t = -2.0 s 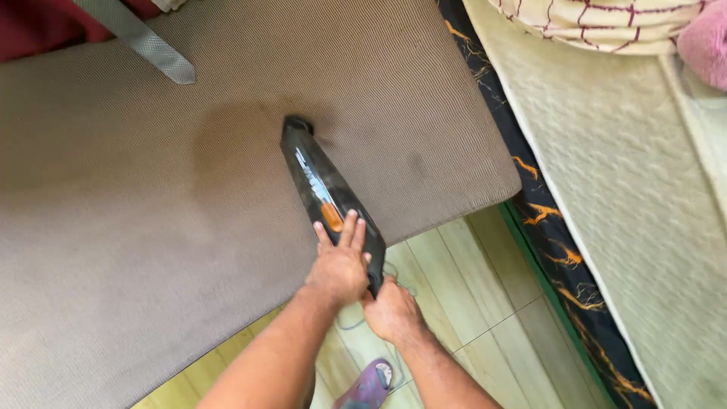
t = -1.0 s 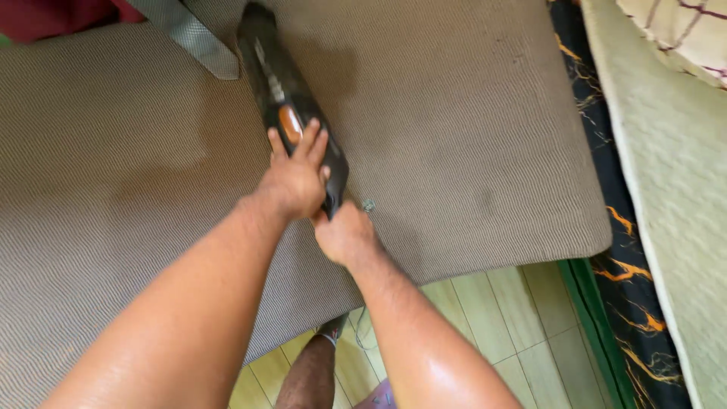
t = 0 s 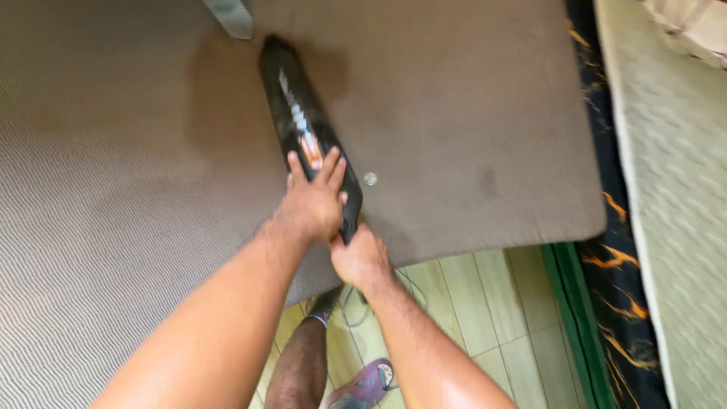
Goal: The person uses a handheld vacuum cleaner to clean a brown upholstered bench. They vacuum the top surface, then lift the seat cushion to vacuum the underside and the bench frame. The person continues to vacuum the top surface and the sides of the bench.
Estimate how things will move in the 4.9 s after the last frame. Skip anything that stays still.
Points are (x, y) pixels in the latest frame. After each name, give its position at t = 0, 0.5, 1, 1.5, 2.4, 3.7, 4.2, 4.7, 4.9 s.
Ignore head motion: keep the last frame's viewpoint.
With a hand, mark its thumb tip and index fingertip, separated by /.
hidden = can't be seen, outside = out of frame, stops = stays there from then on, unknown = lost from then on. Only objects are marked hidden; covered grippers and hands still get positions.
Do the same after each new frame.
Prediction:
black handheld vacuum cleaner with orange button: (310, 144) (267, 69) (291, 222) (271, 253) (209, 58) (201, 139) (137, 71) (143, 235) (143, 284)
left hand: (344, 197)/(339, 159) (306, 123)/(301, 82) (321, 276)/(320, 238) (300, 309)/(299, 267) (251, 116)/(254, 74) (234, 189)/(242, 152) (190, 130)/(198, 88) (179, 288)/(193, 245) (162, 354)/(184, 308)
right hand: (331, 234)/(352, 237) (294, 167)/(320, 180) (307, 312)/(326, 317) (287, 339)/(305, 342) (222, 154)/(243, 194) (215, 226)/(231, 255) (155, 166)/(186, 209) (145, 327)/(161, 358) (134, 381)/outside

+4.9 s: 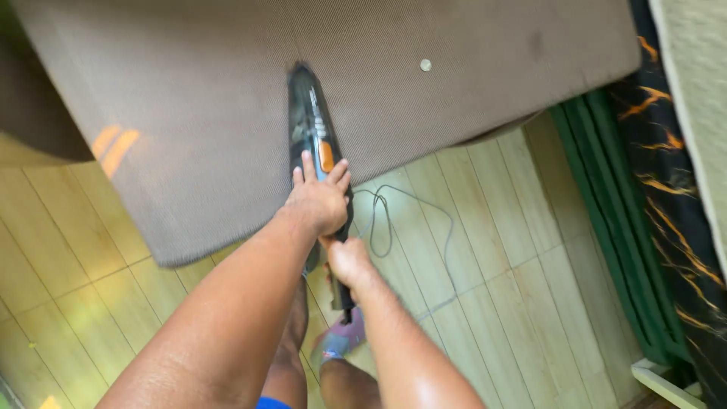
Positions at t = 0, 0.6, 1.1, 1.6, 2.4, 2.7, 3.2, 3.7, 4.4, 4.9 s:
black handheld vacuum cleaner with orange button: (317, 151) (266, 167) (188, 96) outside (285, 139) (271, 181) outside (43, 290) (104, 326) (72, 307)
left hand: (345, 202)/(347, 173) (265, 213)/(255, 199) (229, 164)/(224, 185) outside (298, 202)/(278, 209) (292, 243)/(270, 246) (84, 313)/(71, 314) (154, 297)/(134, 299) (173, 314)/(169, 318) (159, 303)/(155, 308)
right hand: (320, 231)/(326, 257) (275, 205)/(256, 222) (266, 149)/(281, 198) (29, 272)/(37, 173) (312, 215)/(326, 155) (308, 247)/(319, 189) (135, 306)/(161, 239) (189, 295)/(207, 231) (226, 277)/(214, 277) (206, 276)/(220, 262)

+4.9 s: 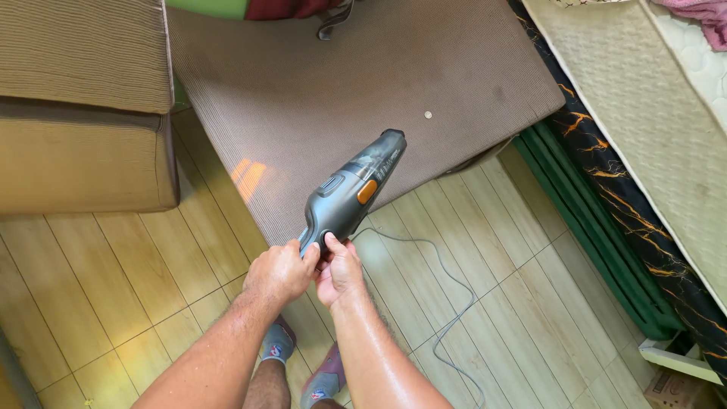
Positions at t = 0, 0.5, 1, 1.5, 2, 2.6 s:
black handheld vacuum cleaner with orange button: (350, 191) (337, 127) (333, 109) (345, 110) (344, 117) (344, 117)
left hand: (313, 248)/(296, 262) (311, 196)/(290, 198) (277, 181)/(268, 172) (266, 182)/(264, 175) (282, 183)/(280, 153) (459, 87)/(425, 43)
right hand: (330, 234)/(331, 228) (330, 200)/(326, 203) (345, 201)/(342, 211) (364, 207)/(360, 218) (382, 206)/(374, 212) (537, 177)/(498, 170)

